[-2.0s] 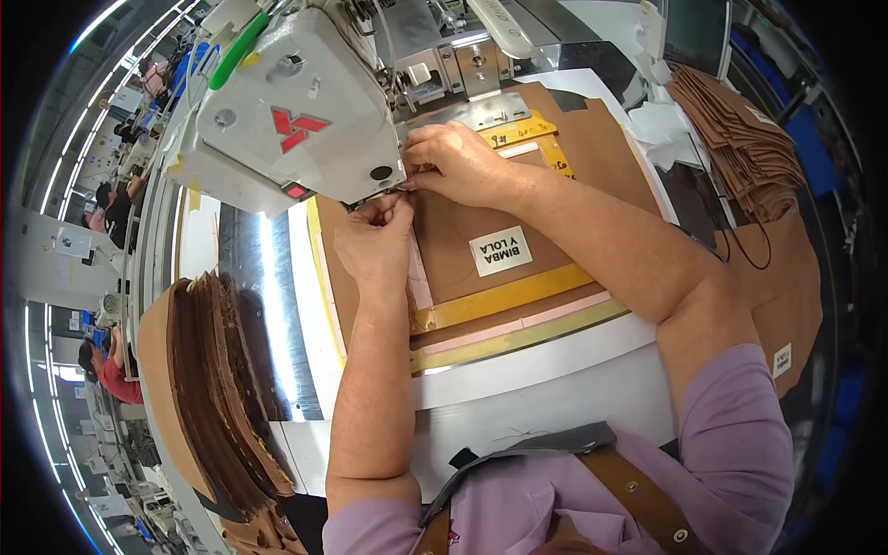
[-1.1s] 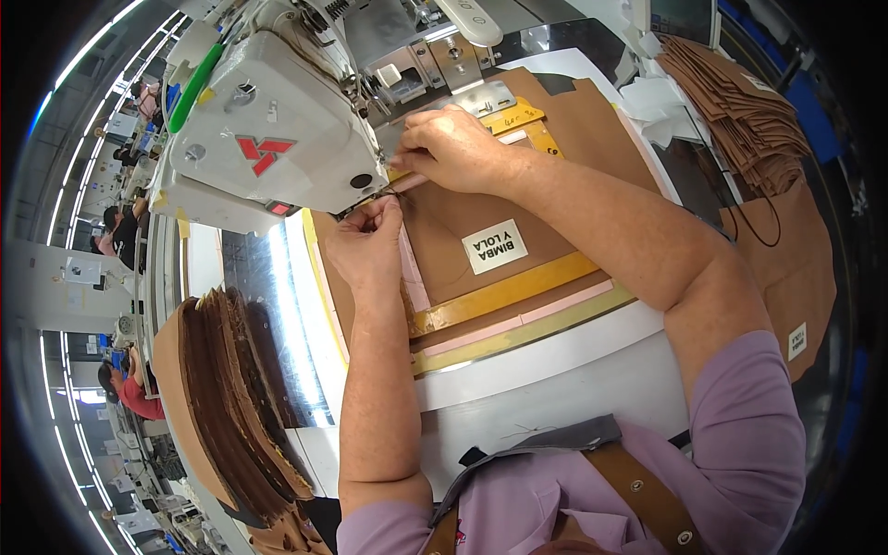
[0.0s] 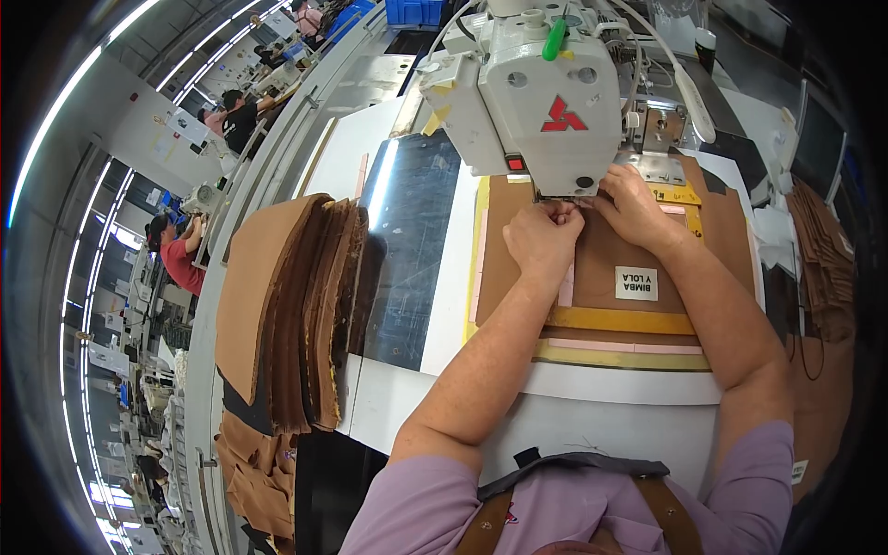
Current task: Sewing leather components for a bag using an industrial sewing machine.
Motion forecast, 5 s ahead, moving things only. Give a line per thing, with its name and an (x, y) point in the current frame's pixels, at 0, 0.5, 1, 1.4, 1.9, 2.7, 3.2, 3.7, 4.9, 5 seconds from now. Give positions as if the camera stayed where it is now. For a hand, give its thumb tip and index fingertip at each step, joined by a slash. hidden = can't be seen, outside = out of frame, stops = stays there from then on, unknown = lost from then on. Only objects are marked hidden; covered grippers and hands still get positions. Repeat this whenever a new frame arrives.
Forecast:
left hand: (574, 213)/(568, 217) (568, 213)/(559, 208) (570, 206)/(564, 206) (564, 201)/(562, 202) stops
right hand: (590, 199)/(592, 191) (586, 197)/(590, 188) (623, 449)/(615, 446) (592, 488)/(593, 481) (582, 467)/(581, 454) (601, 468)/(599, 451) (603, 459)/(599, 446) (606, 463)/(603, 452) stops

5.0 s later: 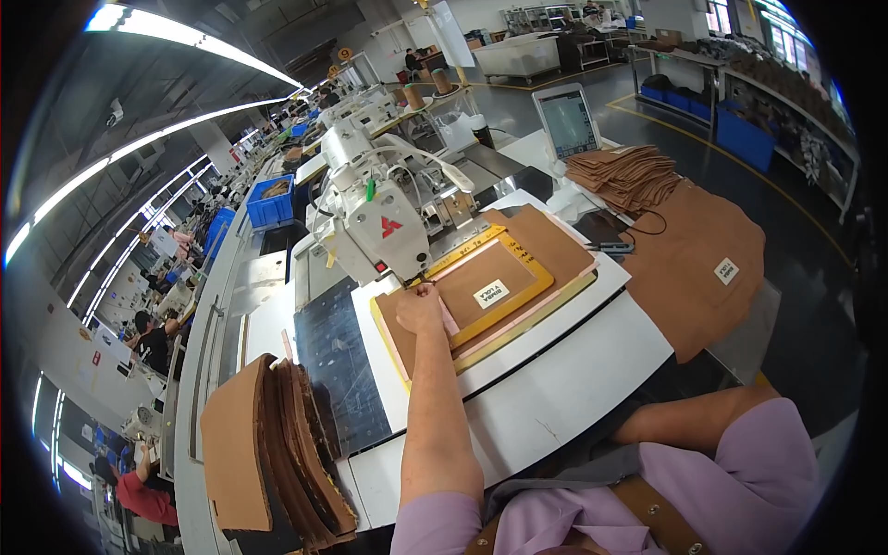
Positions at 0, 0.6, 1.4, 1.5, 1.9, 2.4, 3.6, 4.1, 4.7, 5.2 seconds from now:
white wiping cloth: hidden hidden (607, 377) (597, 376) (576, 385) (580, 383) (573, 395) (572, 396) (591, 378) (631, 330)
white wiping cloth: hidden hidden hidden hidden hidden hidden hidden hidden (533, 376) (443, 403)
left hand: (428, 286)/(423, 293) (423, 288)/(419, 296) (607, 404)/(603, 382) (596, 393)/(596, 384) (582, 389)/(572, 371) (577, 391)/(569, 377) (567, 388)/(565, 383) (576, 390)/(573, 385) (504, 366)/(508, 365) (407, 374)/(402, 374)
right hand: (603, 443)/(599, 439) (610, 458)/(613, 459) (627, 340)/(614, 344) (625, 329)/(609, 338) (606, 363)/(603, 360) (596, 376)/(598, 377) (596, 387)/(594, 381) (590, 390)/(595, 383) (628, 346)/(626, 349) (663, 291)/(655, 294)

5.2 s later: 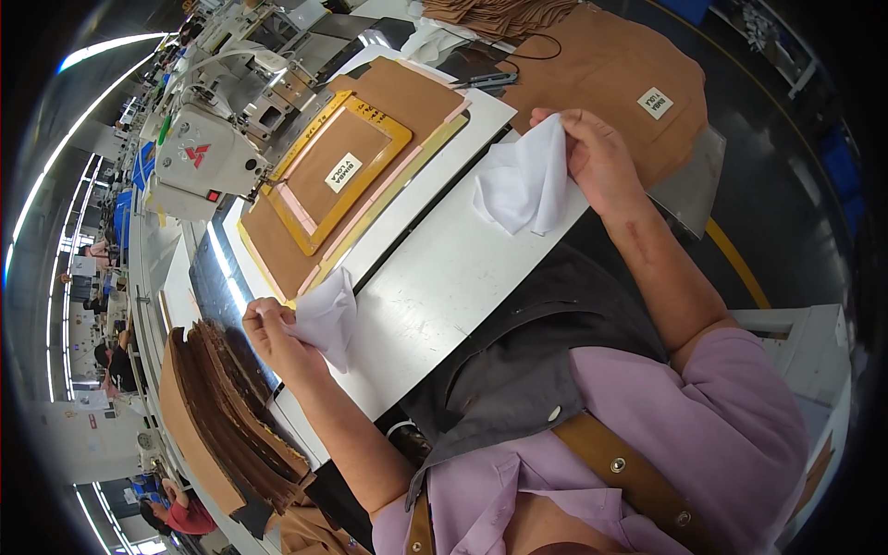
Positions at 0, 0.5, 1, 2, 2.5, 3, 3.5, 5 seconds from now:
white wiping cloth: (524, 180) (664, 87) (657, 216) (572, 308) (525, 282) (394, 126) (321, 175) (328, 189)
white wiping cloth: (325, 316) (327, 312) (570, 322) hidden hidden hidden hidden hidden
left hand: (274, 300)/(273, 300) (334, 330)/(325, 308) (548, 335)/(551, 316) (562, 296)/(548, 278) (481, 271)/(456, 262) (318, 215)/(314, 220) (306, 188)/(305, 193) (312, 194)/(305, 205)
right hand: (563, 126)/(551, 131) (664, 116)/(658, 88) (664, 143)/(656, 152) (561, 275)/(567, 260) (524, 235)/(514, 239) (369, 111)/(373, 105) (283, 168)/(280, 167) (292, 183)/(282, 180)

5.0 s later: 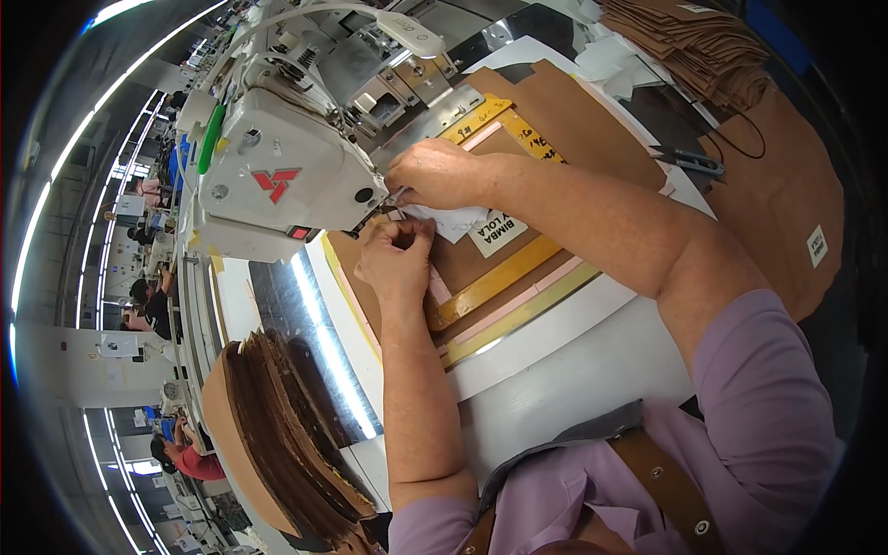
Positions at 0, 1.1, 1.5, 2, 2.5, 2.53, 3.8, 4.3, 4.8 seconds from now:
white wiping cloth: (452, 219) (451, 213) (448, 218) (447, 212) (450, 206) (449, 207) (457, 201) (454, 194) (450, 204)
thin brown sewing thread: (402, 219) (415, 241) (421, 254) (424, 251) (427, 261) stops
left hand: (432, 224)/(419, 233) (487, 225)/(481, 219) (537, 244)/(531, 240) (540, 240)/(535, 236) (537, 236)/(530, 232) stops
right hand: (406, 202)/(391, 193) (401, 197)/(396, 183) (406, 202)/(393, 190) (401, 195)/(394, 184) (398, 193)/(399, 184) (397, 192)/(399, 186) (416, 184)/(418, 173) (419, 172)/(413, 158) (404, 190)/(397, 179)

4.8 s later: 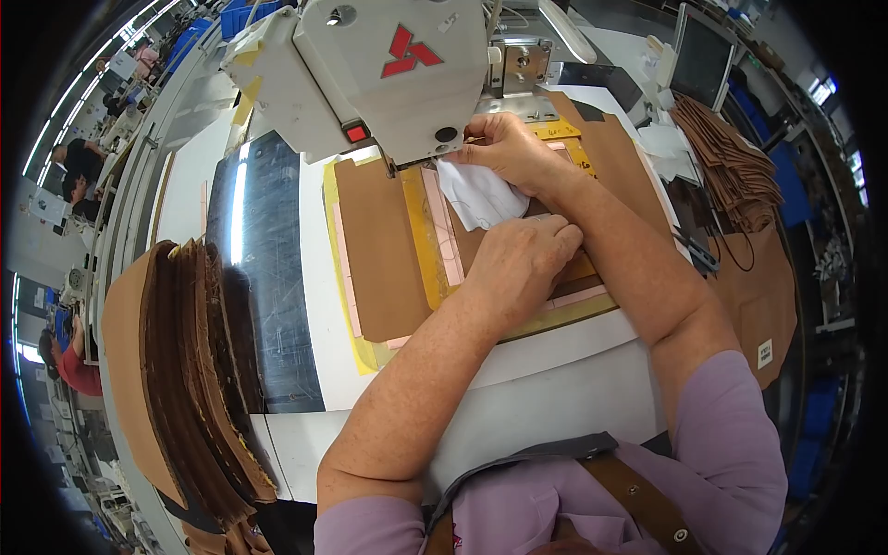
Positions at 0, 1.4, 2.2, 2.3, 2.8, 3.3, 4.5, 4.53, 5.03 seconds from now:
white wiping cloth: (480, 193) (490, 196) (472, 196) (466, 198) (466, 200) (476, 200) (517, 144) (521, 146) (547, 167)
thin brown sewing thread: (444, 236) (444, 236) (444, 236) (444, 236) (444, 236) (444, 236) (444, 236) (444, 236) (427, 169)
left hand: (558, 256)/(564, 249) (561, 257)/(564, 249) (558, 259)/(565, 250) (556, 259)/(563, 249) (557, 258)/(563, 251) (559, 258)/(563, 250) (560, 259)/(548, 253) (557, 258)/(544, 252) (430, 175)/(416, 164)
right hand: (444, 157)/(438, 144) (468, 167)/(471, 153) (445, 159)/(440, 143) (445, 161)/(441, 147) (446, 157)/(442, 141) (454, 163)/(451, 149) (497, 110)/(503, 110) (496, 111)/(502, 108) (490, 125)/(470, 120)

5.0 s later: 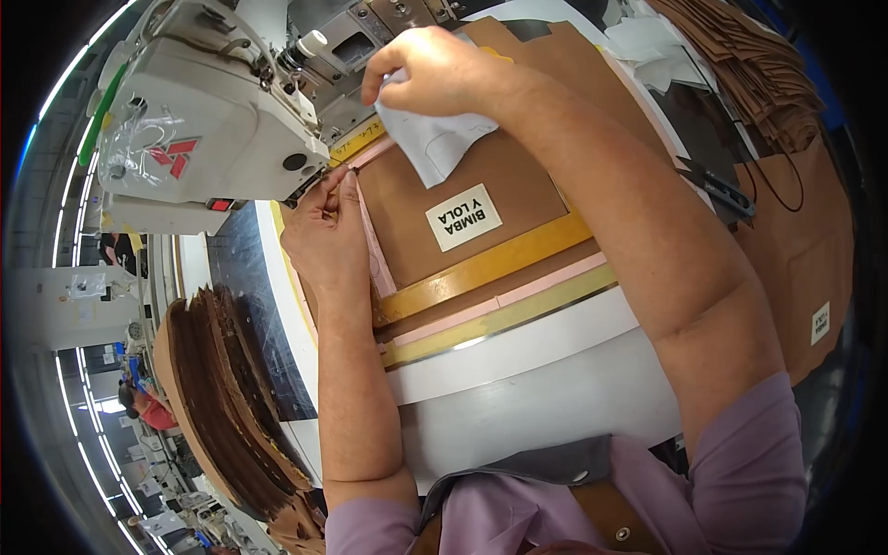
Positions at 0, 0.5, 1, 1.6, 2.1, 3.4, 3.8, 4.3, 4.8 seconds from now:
white wiping cloth: (434, 139) (445, 146) (435, 142) outside outside (682, 18) stops
black thread snips: (717, 189) (717, 189) (717, 189) (717, 189) (717, 189) (717, 189) (701, 172) (707, 154) (533, 424)
thin brown sewing thread: (350, 169) (336, 168) (349, 176) (349, 303) (365, 327) (529, 441) (492, 439) (485, 426) (490, 440)
left hand: (350, 177)/(338, 169) (334, 164)/(330, 184) (349, 178)/(343, 185) (347, 328)/(349, 318) (367, 344)/(360, 323) (499, 441)/(495, 437) (485, 450)/(479, 446) (480, 431)/(475, 413) (483, 429)/(473, 406)
right hand: (392, 98)/(375, 98) (378, 118)/(364, 116) (373, 114)/(363, 107) outside outside (584, 424)/(574, 408) (715, 192)/(712, 173) (724, 171)/(717, 165) (479, 468)/(465, 426)

